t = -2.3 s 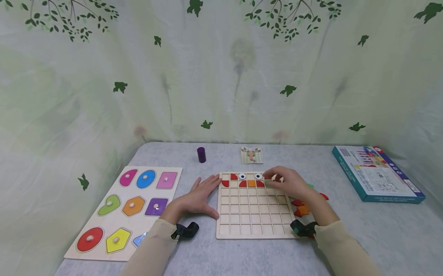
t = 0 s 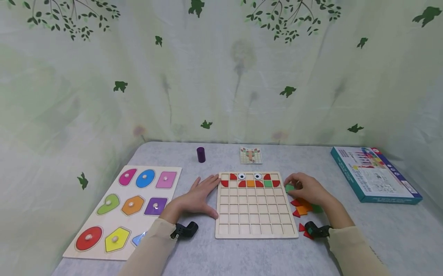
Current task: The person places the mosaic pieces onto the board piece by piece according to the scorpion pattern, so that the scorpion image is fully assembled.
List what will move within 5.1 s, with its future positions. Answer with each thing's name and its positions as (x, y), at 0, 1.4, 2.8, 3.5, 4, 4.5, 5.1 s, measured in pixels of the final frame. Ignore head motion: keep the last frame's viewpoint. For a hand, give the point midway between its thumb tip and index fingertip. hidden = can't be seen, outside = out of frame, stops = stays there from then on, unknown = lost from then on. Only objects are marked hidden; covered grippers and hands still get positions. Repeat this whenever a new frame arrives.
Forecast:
green square tile: (289, 189) (269, 179) (237, 182) (233, 183) stops
right hand: (279, 189) (260, 178) (229, 181) (226, 183) (227, 183) (237, 184) (264, 183)

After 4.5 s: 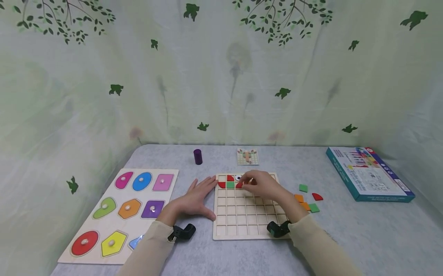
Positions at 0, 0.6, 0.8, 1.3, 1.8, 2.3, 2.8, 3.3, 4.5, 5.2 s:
orange square tile: (299, 198) (299, 198) (299, 198) (299, 198) (298, 198) (298, 197) (296, 192) (287, 189) (257, 189) (251, 190)
right hand: (234, 186) (260, 184) (270, 183) (284, 191) (290, 198) (289, 197) (285, 190) (278, 189) (250, 190) (245, 191)

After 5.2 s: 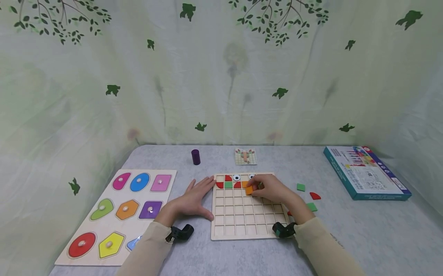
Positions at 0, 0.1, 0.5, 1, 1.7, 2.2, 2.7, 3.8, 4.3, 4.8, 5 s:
green square tile: (300, 187) (300, 187) (300, 187) (300, 187) (300, 187) hidden hidden (288, 185) (274, 184) (261, 187) (259, 188)
right hand: (242, 191) (242, 191) (241, 192) (240, 191) (243, 191) (263, 183) (284, 181) (280, 186) (266, 185) (254, 189) (251, 189)

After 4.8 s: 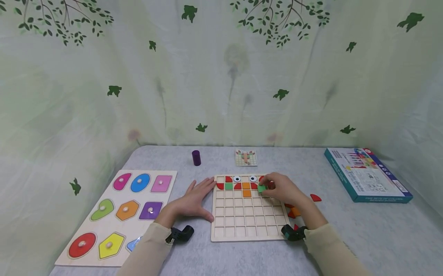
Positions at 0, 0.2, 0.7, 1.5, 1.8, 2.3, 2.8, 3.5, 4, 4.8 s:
green square tile: (312, 208) (312, 208) (312, 208) (312, 208) (312, 208) (312, 208) (312, 208) (312, 207) (311, 207) (301, 191)
right hand: (254, 190) (252, 190) (250, 192) (252, 190) (258, 190) (277, 187) (295, 198) (302, 207) (303, 209) (292, 193)

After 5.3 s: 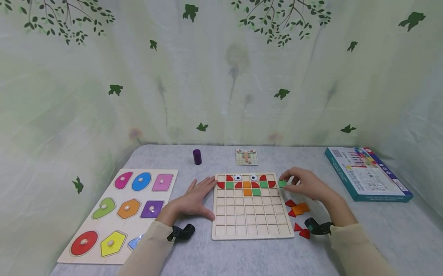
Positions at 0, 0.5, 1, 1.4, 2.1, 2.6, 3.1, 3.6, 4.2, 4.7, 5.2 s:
green square tile: (282, 183) (268, 182) (257, 185) (250, 187) (241, 191) stops
right hand: (275, 185) (261, 183) (250, 186) (242, 189) (234, 193) (232, 192) (233, 192) (242, 191) (264, 190) (277, 196) (286, 204)

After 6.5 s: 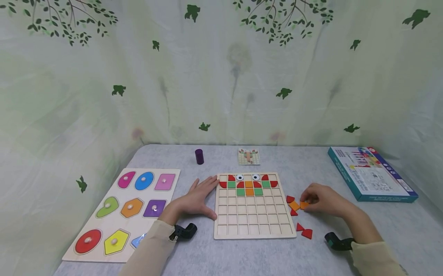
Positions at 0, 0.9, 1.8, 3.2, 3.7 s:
orange square tile: (304, 205) (293, 192) (266, 193) (251, 200) (250, 201)
right hand: (295, 206) (283, 194) (256, 195) (244, 201) (248, 199)

